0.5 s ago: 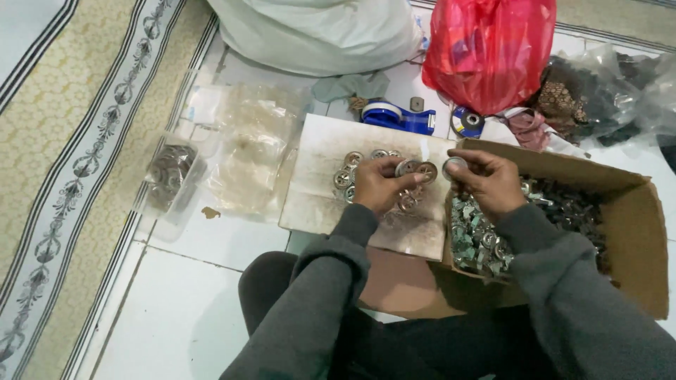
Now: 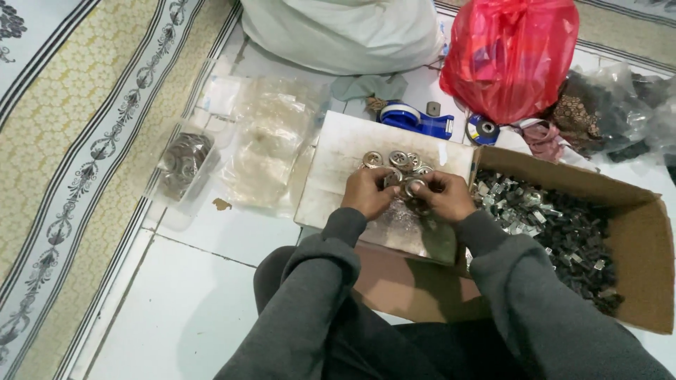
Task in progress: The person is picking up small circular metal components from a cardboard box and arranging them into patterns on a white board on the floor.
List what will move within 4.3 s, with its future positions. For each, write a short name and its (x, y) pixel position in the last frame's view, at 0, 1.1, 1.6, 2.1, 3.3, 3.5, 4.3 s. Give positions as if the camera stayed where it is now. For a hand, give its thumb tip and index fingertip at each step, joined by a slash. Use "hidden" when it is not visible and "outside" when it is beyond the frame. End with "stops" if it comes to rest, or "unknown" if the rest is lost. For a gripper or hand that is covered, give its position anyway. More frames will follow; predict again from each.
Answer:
round silver metal disc: hidden hidden hidden (527, 219) (498, 262) (501, 227) (495, 227)
left hand: (399, 189)/(393, 172) (488, 254)/(485, 247) (481, 249)/(473, 246) (513, 222)/(514, 207) (496, 262)/(485, 268) (496, 228)/(488, 220) (494, 226)/(487, 226)
right hand: (410, 188)/(414, 184) (507, 255)/(512, 248) (504, 262)/(511, 259) (534, 219)/(533, 214) (525, 290)/(501, 280) (528, 261)/(513, 245) (522, 272)/(515, 261)

